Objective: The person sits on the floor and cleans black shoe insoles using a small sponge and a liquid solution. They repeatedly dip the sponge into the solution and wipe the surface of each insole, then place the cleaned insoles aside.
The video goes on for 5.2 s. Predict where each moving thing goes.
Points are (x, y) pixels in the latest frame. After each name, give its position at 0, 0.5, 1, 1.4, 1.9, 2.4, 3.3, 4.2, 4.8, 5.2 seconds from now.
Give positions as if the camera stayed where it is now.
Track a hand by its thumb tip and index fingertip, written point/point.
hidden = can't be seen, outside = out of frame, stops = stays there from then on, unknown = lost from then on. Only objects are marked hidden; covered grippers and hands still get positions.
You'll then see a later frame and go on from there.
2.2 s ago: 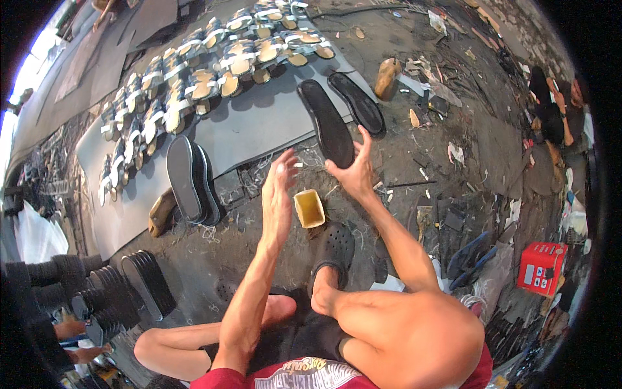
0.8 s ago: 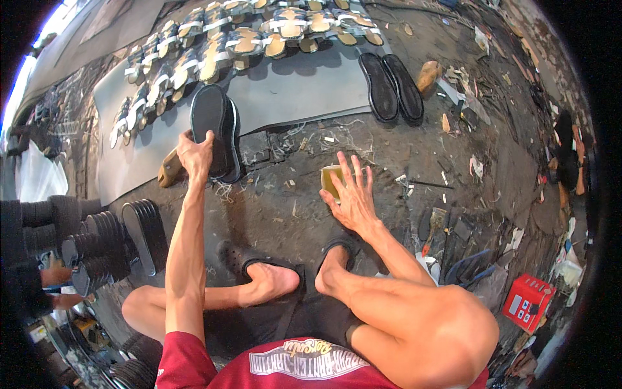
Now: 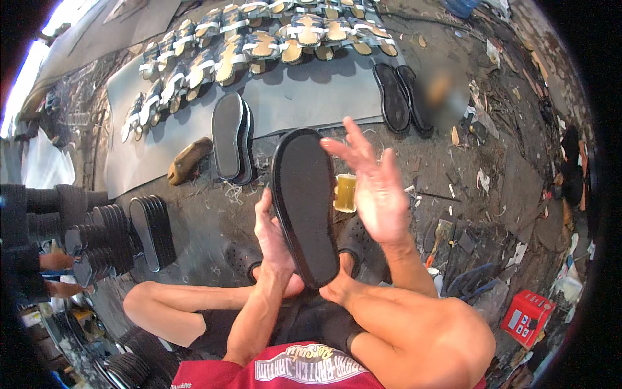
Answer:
black shoe insole: (306, 206) (310, 202) (311, 209) (308, 218) (305, 226) (300, 234) (293, 237) (271, 216) (266, 194) (292, 190)
left hand: (260, 190)/(307, 177) (292, 213)/(307, 175) (274, 197)/(308, 181) (275, 189)/(312, 182) (274, 184)/(312, 180) (274, 185)/(314, 184) (267, 185)/(303, 181) (240, 201)/(279, 189) (236, 193)/(272, 178) (258, 189)/(288, 174)
right hand: (387, 152)/(336, 134) (312, 198)/(322, 144) (306, 191)/(313, 138) (310, 188)/(307, 141) (315, 197)/(301, 157) (313, 214)/(295, 174) (306, 258)/(278, 222) (346, 204)/(351, 190) (383, 184)/(353, 183) (294, 231)/(287, 189)

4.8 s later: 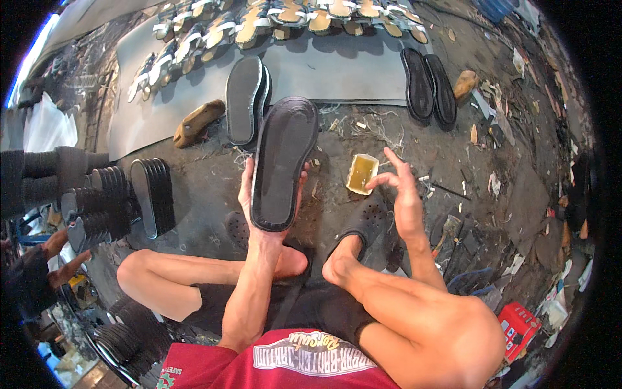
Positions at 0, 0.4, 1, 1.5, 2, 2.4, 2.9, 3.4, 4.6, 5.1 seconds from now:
black shoe insole: (282, 163) (315, 161) (307, 168) (308, 170) (316, 178) (327, 189) (298, 174) (277, 178) (290, 225) (267, 238)
left hand: (247, 159)/(288, 147) (274, 157)/(308, 144) (274, 151)/(300, 140) (274, 153)/(299, 136) (277, 159)/(308, 145) (291, 158)/(324, 152) (239, 186)/(249, 129) (235, 184)/(249, 123) (245, 147)/(284, 135) (258, 144)/(301, 138)
right hand: (404, 169)/(371, 163) (311, 207)/(306, 160) (309, 200)/(300, 152) unknown

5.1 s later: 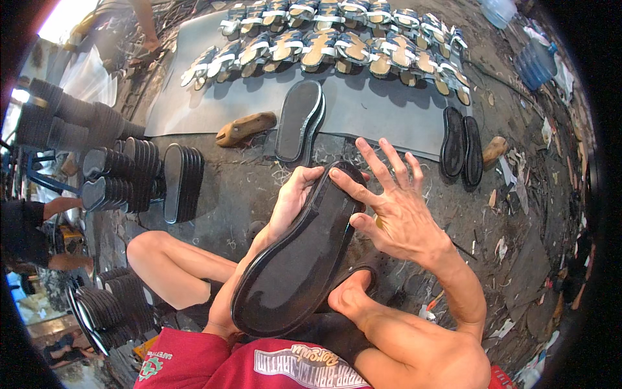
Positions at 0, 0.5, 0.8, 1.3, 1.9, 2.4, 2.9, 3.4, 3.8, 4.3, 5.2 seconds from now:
black shoe insole: (300, 253) (299, 247) (304, 232) (317, 221) (341, 221) (339, 225) (333, 223) (333, 223) (332, 222) (332, 226) (328, 213)
left hand: (313, 167)/(353, 172) (309, 164)/(344, 167) (304, 145)/(345, 147) (282, 188)/(323, 188) (318, 195)/(361, 206) (320, 196)/(359, 202) (321, 196)/(351, 200) (321, 197)/(349, 198) (326, 200)/(350, 198) (327, 207)/(354, 201) (319, 185)/(350, 185)

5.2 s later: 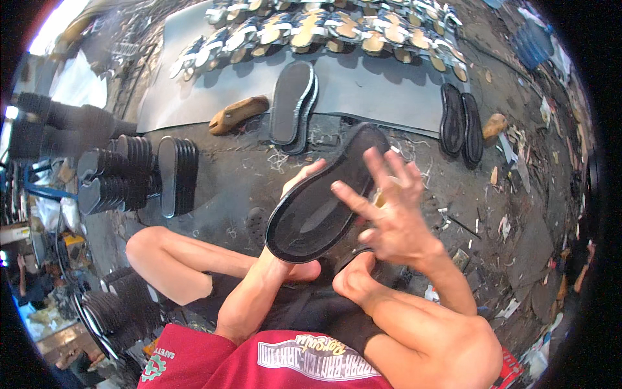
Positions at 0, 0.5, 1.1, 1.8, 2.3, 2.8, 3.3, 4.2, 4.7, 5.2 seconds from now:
black shoe insole: (326, 194) (326, 190) (384, 120) (428, 114) stops
black shoe insole: (291, 102) (291, 102) (291, 102) (291, 102) (284, 99) (295, 152) (364, 194) (365, 209) (362, 216) (351, 219)
left hand: (316, 166)/(347, 164) (300, 165)/(336, 169) (365, 102)/(383, 106) (405, 104)/(403, 95) (291, 111)/(262, 91) (269, 135)/(289, 119) (332, 183)/(358, 162) (335, 173)/(371, 178) (340, 157)/(372, 167) (338, 157)/(370, 169)
right hand: (349, 237)/(338, 190) (363, 183)/(356, 153) (478, 201)/(468, 182) (475, 212)/(463, 198) (371, 204)/(386, 188) (399, 211)/(384, 210) (377, 187)/(396, 135) (373, 182)/(389, 130) unknown

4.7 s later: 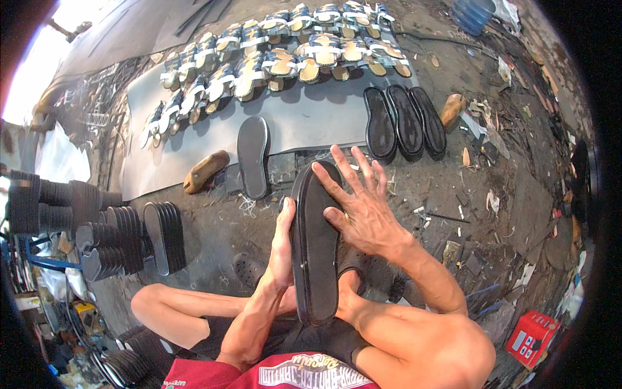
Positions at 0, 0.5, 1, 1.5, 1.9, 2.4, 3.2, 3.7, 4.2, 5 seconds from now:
black shoe insole: (317, 243) (310, 247) (306, 248) (299, 247) (296, 240) (285, 233) (300, 215) (290, 220) (288, 221) (300, 248)
left hand: (283, 197)/(322, 195) (284, 196)/(323, 196) (287, 195)/(327, 198) (290, 201)/(313, 189) (273, 192)/(314, 184) (256, 216)/(296, 208) (278, 206)/(303, 196) (276, 204)/(300, 189) (277, 204)/(300, 189) (291, 227)/(317, 209)

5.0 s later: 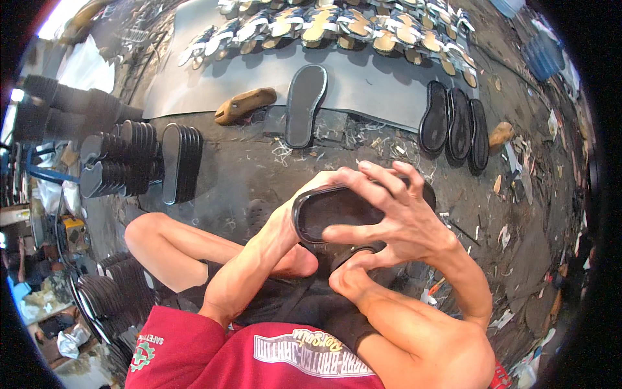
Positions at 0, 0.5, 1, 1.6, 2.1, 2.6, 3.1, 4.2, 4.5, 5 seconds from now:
black shoe insole: (360, 209) (343, 187) (342, 206) (311, 225) (306, 222) (319, 185) (309, 186) (342, 194) (340, 191) (337, 191)
left hand: (340, 184)/(369, 173) (305, 156)/(318, 112) (319, 150)/(334, 114) (318, 143)/(352, 146) (321, 140)/(358, 146) (292, 109)/(333, 109) (282, 159)/(316, 155) (321, 165)/(358, 170) (321, 160)/(355, 164) (320, 161)/(351, 165)
right hand: (348, 264)/(322, 233) (328, 213)/(370, 131) (339, 190)/(346, 131) unknown

